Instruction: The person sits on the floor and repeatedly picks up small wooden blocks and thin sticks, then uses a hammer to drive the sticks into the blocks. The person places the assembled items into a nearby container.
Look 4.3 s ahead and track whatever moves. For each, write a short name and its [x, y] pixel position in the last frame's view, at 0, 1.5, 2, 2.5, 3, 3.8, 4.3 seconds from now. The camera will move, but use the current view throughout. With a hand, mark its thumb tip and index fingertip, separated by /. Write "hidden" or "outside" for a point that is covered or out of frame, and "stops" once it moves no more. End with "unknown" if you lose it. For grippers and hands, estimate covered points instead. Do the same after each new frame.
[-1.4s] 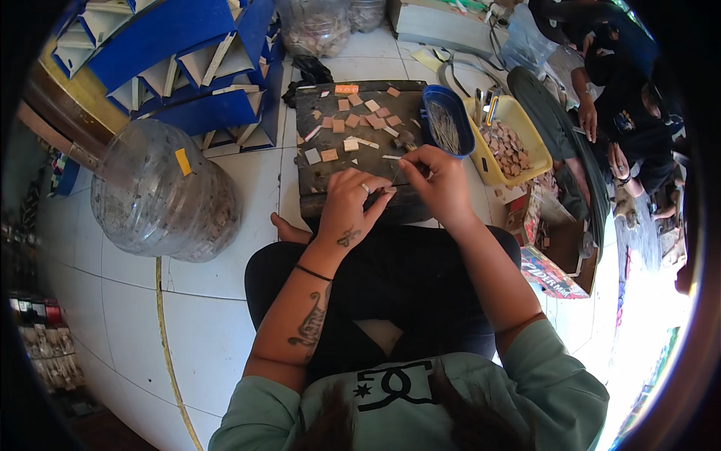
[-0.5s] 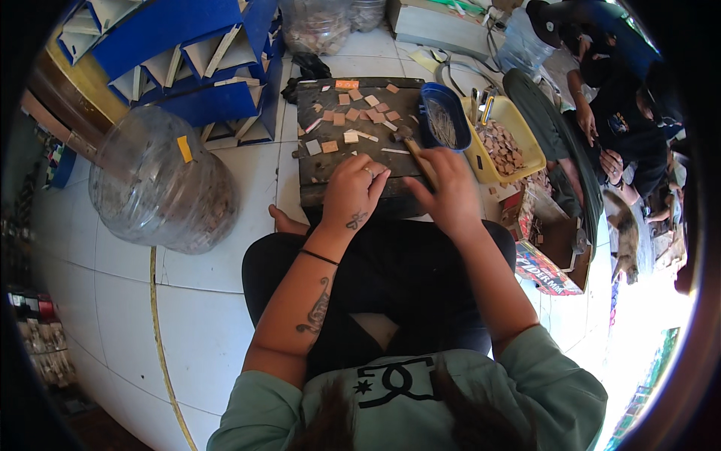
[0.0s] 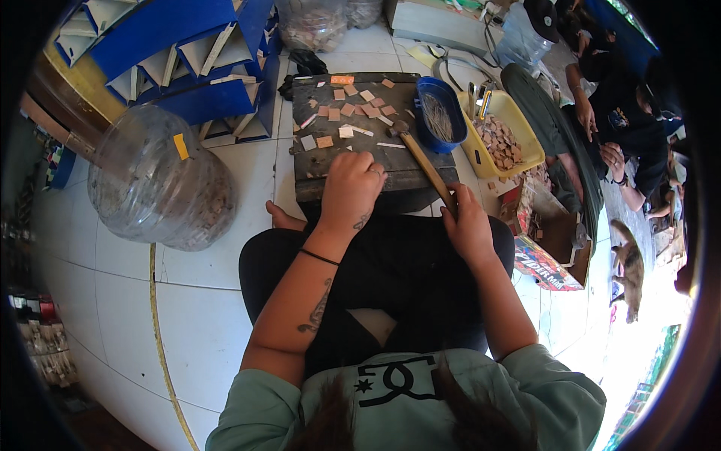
wooden-handled hammer: [429, 170] [436, 200] [459, 191] [453, 188] [445, 193] [453, 188] [455, 185]
right hand: [442, 209]/[452, 185] [458, 245]/[457, 212] [476, 234]/[476, 204] [475, 241]/[475, 208] [482, 247]/[476, 209] [484, 246]/[483, 207] [486, 243]/[484, 204]

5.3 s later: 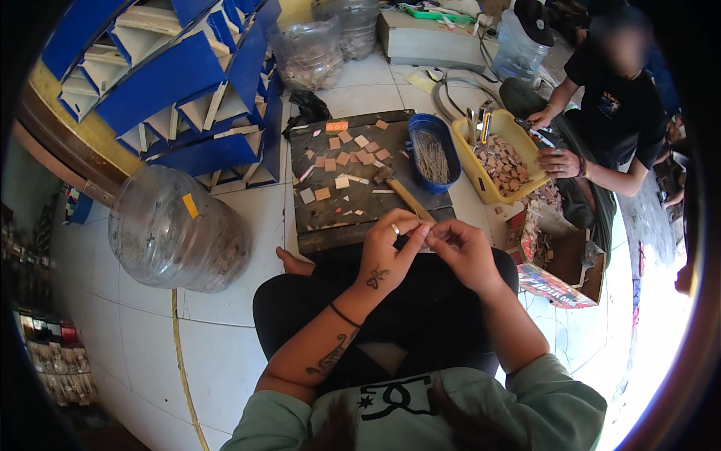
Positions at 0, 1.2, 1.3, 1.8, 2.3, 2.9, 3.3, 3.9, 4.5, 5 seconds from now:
small square wooden block: [427, 228] [359, 218] [355, 213] [369, 218] [375, 217] [379, 219] [379, 218] [380, 219] [378, 215] [380, 212]
thin metal stick: [431, 228] [416, 177] [392, 183] [388, 218] [388, 216] [387, 209] [381, 214] [383, 213] [377, 211] hidden
left hand: [422, 229]/[424, 220] [360, 220]/[356, 211] [357, 221]/[351, 212] [369, 223]/[365, 217] [375, 224]/[370, 217] [379, 223]/[376, 219] [379, 223]/[375, 219] [379, 222]/[376, 218] [382, 218]/[379, 215] [381, 213]/[377, 216]
right hand: [428, 240]/[429, 232] [418, 153]/[417, 154] [397, 184]/[397, 185] [402, 211]/[398, 200] [399, 213]/[397, 208] [387, 210]/[389, 202] [383, 213]/[384, 204] [384, 212]/[386, 205] [381, 211]/[382, 206] [447, 249]/[452, 225]

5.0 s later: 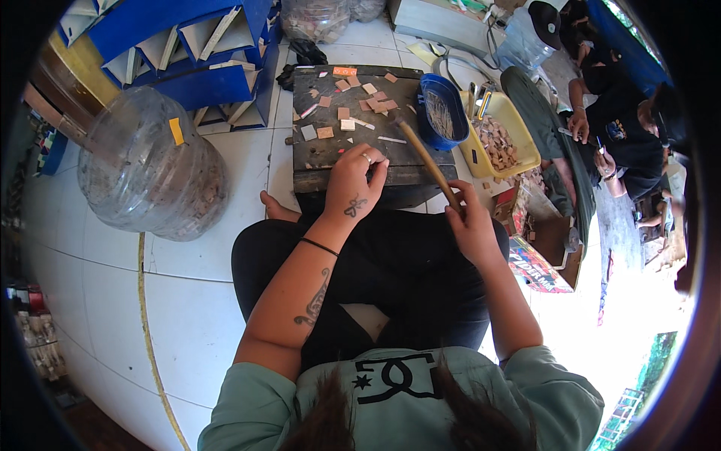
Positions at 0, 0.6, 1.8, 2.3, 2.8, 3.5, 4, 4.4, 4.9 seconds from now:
wooden-handled hammer: [430, 165] [449, 179] [455, 178] [459, 174] [456, 192] [432, 205] [436, 194] [435, 196] [466, 179]
small square wooden block: [384, 160] [384, 163] [382, 164] [377, 159] [368, 171] [366, 170] [370, 170] [370, 169] [382, 169]
thin metal stick: hidden hidden hidden hidden [392, 168] [382, 167] [390, 165] [387, 167] [393, 151]
left hand: [385, 161]/[381, 164] [385, 162]/[380, 165] [381, 164]/[377, 165] [377, 159]/[372, 161] [372, 174]/[370, 169] [372, 171]/[369, 170] [375, 171]/[371, 170] [372, 172]/[371, 170] [384, 170]/[382, 162]
right hand: [445, 209]/[452, 186] [486, 239]/[482, 207] [481, 242]/[477, 212] [487, 240]/[487, 209] [479, 246]/[478, 223] [458, 252]/[457, 229] [461, 246]/[461, 221] [462, 242]/[461, 219] [483, 236]/[483, 213]

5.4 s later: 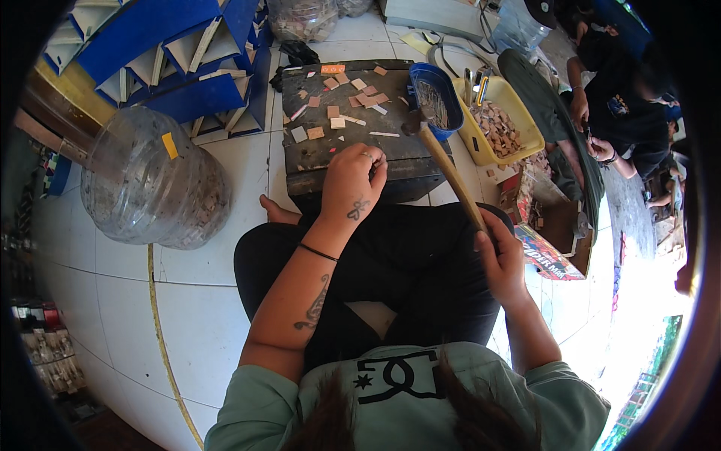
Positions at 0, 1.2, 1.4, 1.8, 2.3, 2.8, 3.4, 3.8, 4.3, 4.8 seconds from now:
wooden-handled hammer: [452, 175] [451, 174] [446, 177] [436, 185] [417, 156] [422, 161] stops
small square wooden block: hidden hidden hidden hidden [380, 167] [512, 117] hidden hidden hidden hidden
small square wooden block: hidden hidden hidden hidden hidden hidden hidden [356, 126] [364, 150] [374, 164]
thin metal stick: hidden hidden hidden hidden hidden hidden hidden [432, 93] [422, 97] [418, 126]
left hand: [383, 161]/[380, 164] [387, 158]/[379, 165] [386, 160]/[379, 163] [385, 160]/[377, 165] [382, 170]/[377, 164] [371, 118]/[371, 103] [365, 106]/[361, 98] [358, 129]/[355, 121] [364, 153]/[363, 144] [372, 170]/[370, 161]
right hand: [479, 231]/[477, 207] [484, 244]/[484, 211] [480, 245]/[479, 211] [472, 243]/[469, 213] [437, 196]/[448, 167] [502, 114]/[507, 110] [417, 93]/[417, 92] [427, 80]/[431, 84] [423, 101]/[428, 96] [423, 116]/[421, 98]

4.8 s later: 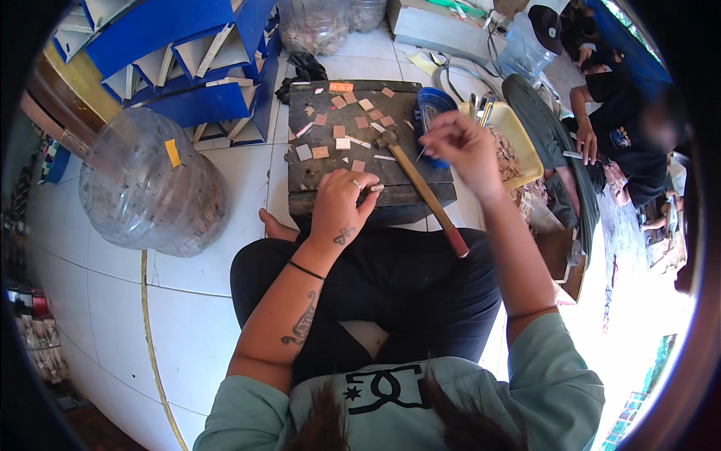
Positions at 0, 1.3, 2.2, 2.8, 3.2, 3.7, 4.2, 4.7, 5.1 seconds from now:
wooden-handled hammer: [424, 189] [424, 189] [426, 185] [446, 202] [447, 191] [419, 176] [412, 171] stops
thin metal stick: [422, 152] [386, 184] hidden hidden hidden hidden [396, 166] [388, 184] [388, 184]
right hand: [429, 142]/[428, 124] [387, 181]/[388, 180] [442, 228]/[446, 205] [483, 270]/[478, 242] [477, 246]/[477, 220] [415, 193]/[421, 172] [398, 169]/[397, 165] [393, 184]/[392, 177] [393, 189]/[392, 179]

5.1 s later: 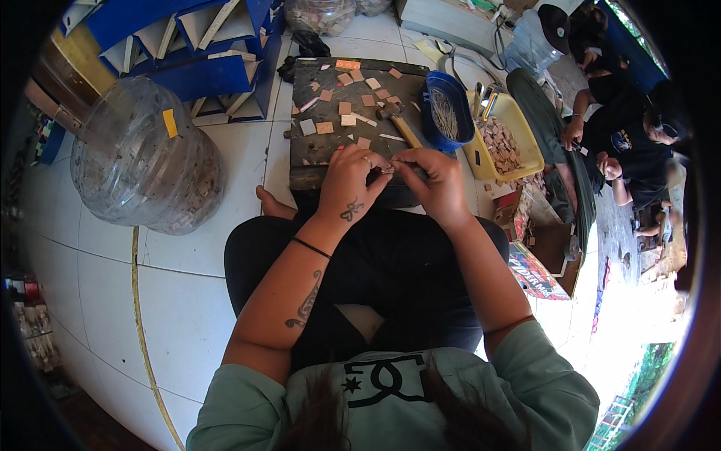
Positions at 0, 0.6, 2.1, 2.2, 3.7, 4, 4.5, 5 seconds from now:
thin metal stick: [393, 163] [393, 165] [406, 149] [413, 150] [393, 163] stops
right hand: [398, 169]/[397, 159] [397, 169]/[398, 162] [408, 153]/[407, 147] [415, 149]/[414, 145] [399, 163]/[399, 156] stops

